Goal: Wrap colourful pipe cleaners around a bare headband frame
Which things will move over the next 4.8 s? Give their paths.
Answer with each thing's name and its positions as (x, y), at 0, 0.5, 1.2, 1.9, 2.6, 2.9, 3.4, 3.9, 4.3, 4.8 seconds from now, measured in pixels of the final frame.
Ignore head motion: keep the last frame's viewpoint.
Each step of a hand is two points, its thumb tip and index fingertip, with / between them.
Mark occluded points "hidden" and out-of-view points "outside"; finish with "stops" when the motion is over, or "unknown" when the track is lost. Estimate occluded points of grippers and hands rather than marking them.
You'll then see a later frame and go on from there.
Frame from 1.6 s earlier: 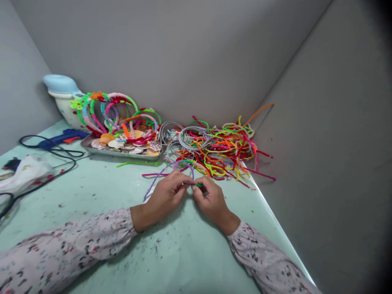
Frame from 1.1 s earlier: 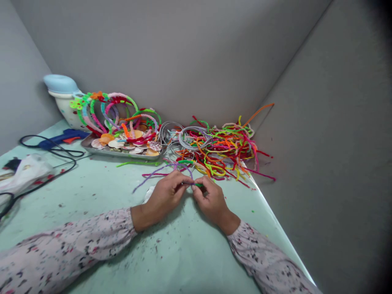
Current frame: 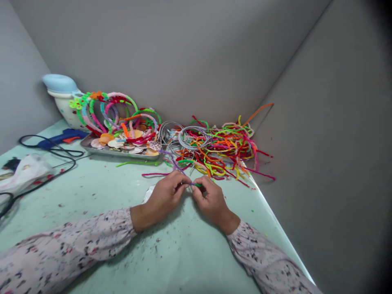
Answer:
purple pipe cleaner: (176, 166) (177, 167) (176, 168) (175, 169) (175, 169) (176, 168) (184, 168) (181, 171) (174, 177) (160, 194)
metal headband frame partly wrapped in green: (197, 185) (196, 185) (197, 186) (196, 186) (197, 185) (198, 185) (209, 173) (212, 172) (203, 177) (197, 181)
left hand: (186, 185)/(191, 185) (187, 184)/(190, 185) (187, 185)/(189, 188) (188, 185)/(190, 189) (188, 184)/(191, 189) (188, 185)/(192, 188) (184, 171)/(182, 164) (184, 181)/(189, 187) (183, 178)/(191, 168) (190, 182)/(189, 178)
right hand: (194, 187)/(192, 187) (195, 187)/(192, 187) (195, 188)/(192, 187) (195, 188)/(192, 187) (195, 188)/(192, 187) (196, 187)/(193, 186) (209, 179)/(206, 175) (211, 175)/(209, 172) (203, 180)/(200, 179) (197, 184)/(193, 184)

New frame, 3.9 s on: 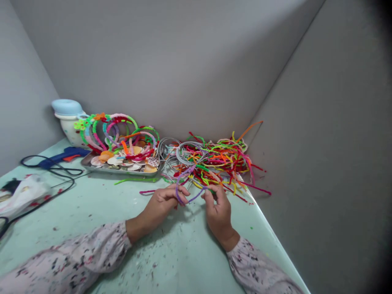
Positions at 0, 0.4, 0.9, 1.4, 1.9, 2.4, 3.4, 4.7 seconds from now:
purple pipe cleaner: (178, 188) (171, 195) (157, 213) (163, 207) (172, 187) (179, 174) (179, 171) (182, 174)
metal headband frame partly wrapped in green: (208, 189) (200, 194) (194, 198) (194, 198) (193, 200) (192, 200) (191, 201) (194, 198)
left hand: (181, 199)/(186, 206) (180, 196)/(188, 186) (188, 199)/(186, 195) (187, 199)/(187, 197) (184, 199)/(187, 197) (186, 200)/(183, 204) (185, 198)/(184, 203) (184, 200)/(186, 194)
right hand: (208, 192)/(206, 188) (200, 197)/(197, 195) (194, 201)/(190, 201) (194, 201)/(190, 200) (193, 202)/(190, 202) (193, 202)/(190, 202) (192, 204)/(189, 203) (193, 200)/(191, 200)

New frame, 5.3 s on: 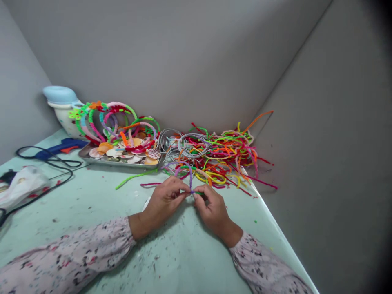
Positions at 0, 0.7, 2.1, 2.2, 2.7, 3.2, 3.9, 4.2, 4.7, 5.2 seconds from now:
purple pipe cleaner: (184, 167) (185, 167) (183, 169) (183, 169) (178, 169) (181, 170) (180, 172) (179, 173) stops

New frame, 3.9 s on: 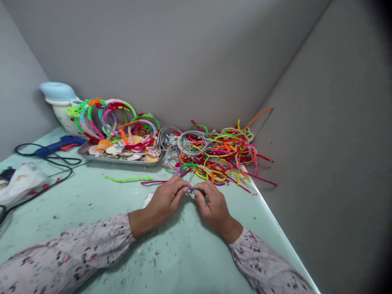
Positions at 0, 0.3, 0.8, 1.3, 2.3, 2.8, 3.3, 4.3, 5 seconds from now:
purple pipe cleaner: (180, 169) (179, 170) (178, 171) (178, 172) (178, 172) (183, 176) (185, 174) (186, 179) (169, 206)
metal headband frame partly wrapped in green: (197, 189) (196, 190) (196, 191) (196, 191) (198, 190) (207, 180) (208, 181) (214, 176) (199, 187)
left hand: (187, 188)/(192, 190) (187, 189)/(190, 193) (188, 189)/(191, 193) (188, 190)/(190, 196) (188, 190)/(192, 189) (182, 181)/(181, 173) (182, 193)/(189, 196) (190, 199)/(192, 194) (186, 188)/(190, 181)
right hand: (197, 192)/(193, 191) (195, 193)/(192, 191) (196, 194)/(192, 191) (196, 194)/(191, 192) (198, 193)/(194, 190) (208, 185)/(205, 181) (209, 185)/(206, 181) (215, 180)/(213, 177) (200, 190)/(196, 188)

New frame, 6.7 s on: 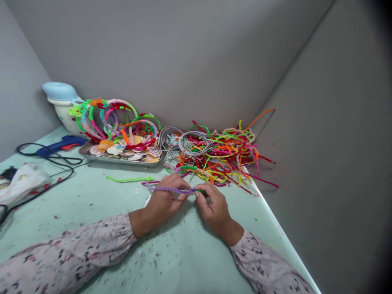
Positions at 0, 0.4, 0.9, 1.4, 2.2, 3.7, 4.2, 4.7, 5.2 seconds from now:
purple pipe cleaner: (167, 189) (171, 178) (173, 172) (172, 171) (172, 168) (168, 172) (171, 169) stops
left hand: (188, 191)/(190, 191) (188, 192)/(190, 191) (190, 191)/(186, 195) (190, 190)/(186, 195) (189, 190)/(186, 194) (187, 190)/(184, 196) (188, 190)/(190, 190) (186, 190)/(192, 189) (186, 189)/(193, 186)

